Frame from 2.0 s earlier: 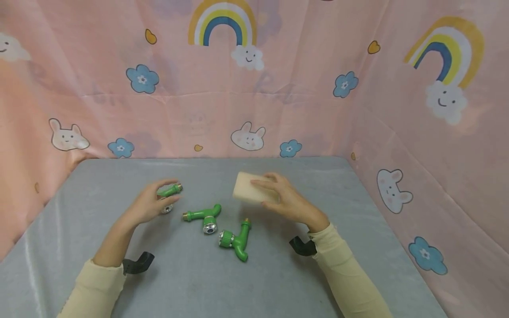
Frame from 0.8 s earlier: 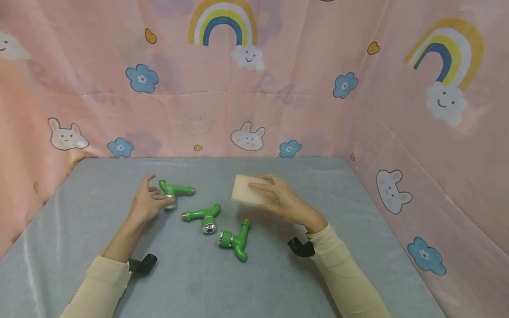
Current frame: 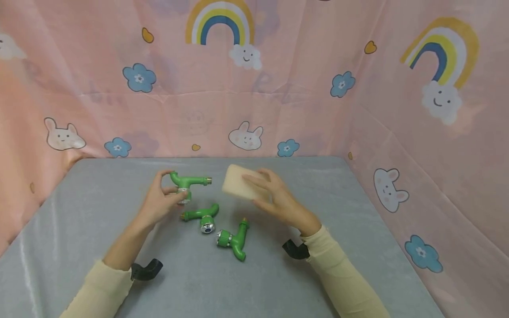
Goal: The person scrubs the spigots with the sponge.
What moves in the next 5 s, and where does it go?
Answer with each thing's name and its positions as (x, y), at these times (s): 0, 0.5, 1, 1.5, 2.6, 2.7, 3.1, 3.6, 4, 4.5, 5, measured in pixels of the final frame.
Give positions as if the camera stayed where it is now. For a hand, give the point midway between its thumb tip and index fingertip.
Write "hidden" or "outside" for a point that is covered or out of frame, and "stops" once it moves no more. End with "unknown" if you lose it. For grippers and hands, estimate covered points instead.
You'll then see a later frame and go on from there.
green spigot: (186, 183) (202, 188) (206, 191) (208, 191) (208, 191) (208, 191) (213, 191) (216, 193) (214, 203) (213, 196) (210, 198)
cream rectangular sponge: (243, 183) (238, 186) (237, 185) (251, 178) (233, 188) (233, 188) (246, 180) (250, 177) (236, 185) (246, 180) (242, 192)
left hand: (188, 180) (208, 185) (210, 188) (209, 188) (217, 188) (216, 188) (218, 194) (219, 195) (222, 201) (219, 197) (218, 196)
right hand: (255, 189) (253, 191) (253, 188) (263, 183) (249, 192) (248, 193) (258, 186) (262, 181) (250, 190) (259, 187) (255, 196)

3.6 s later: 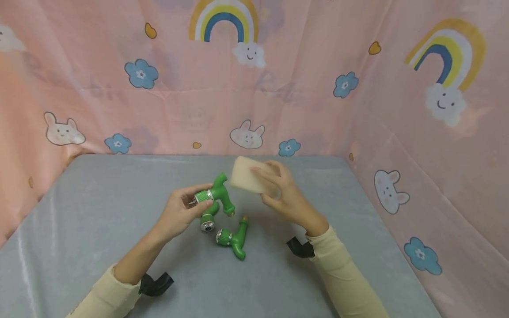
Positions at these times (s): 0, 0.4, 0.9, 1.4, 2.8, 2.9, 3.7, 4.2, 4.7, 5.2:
green spigot: (219, 193) (216, 202) (215, 196) (212, 197) (213, 202) (215, 200) (215, 206) (205, 201) (201, 198) (200, 191)
cream rectangular sponge: (253, 177) (238, 184) (249, 180) (244, 192) (237, 190) (243, 187) (250, 187) (237, 188) (234, 188) (252, 183)
left hand: (221, 194) (224, 200) (221, 196) (220, 195) (219, 195) (217, 192) (223, 197) (215, 185) stops
right hand: (264, 181) (253, 189) (261, 186) (257, 196) (250, 193) (255, 191) (263, 190) (252, 192) (249, 190) (263, 186)

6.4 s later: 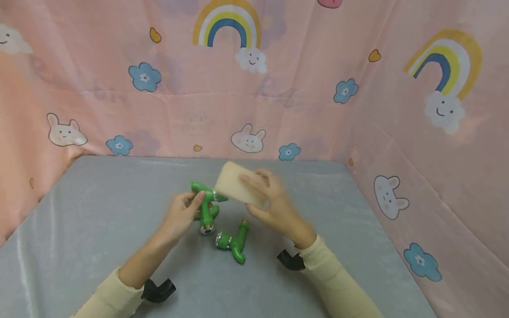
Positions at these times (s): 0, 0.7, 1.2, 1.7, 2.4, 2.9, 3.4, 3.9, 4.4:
green spigot: (207, 197) (203, 195) (214, 197) (225, 213) (198, 192) (183, 191) (177, 194) (175, 197) (174, 199)
cream rectangular sponge: (238, 184) (250, 183) (250, 192) (239, 197) (258, 185) (263, 191) (262, 195) (262, 200) (262, 201)
left hand: (216, 195) (214, 190) (222, 195) (228, 211) (201, 195) (186, 194) (181, 195) (178, 198) (177, 201)
right hand: (252, 190) (260, 190) (262, 194) (252, 197) (268, 188) (272, 191) (272, 196) (272, 200) (272, 201)

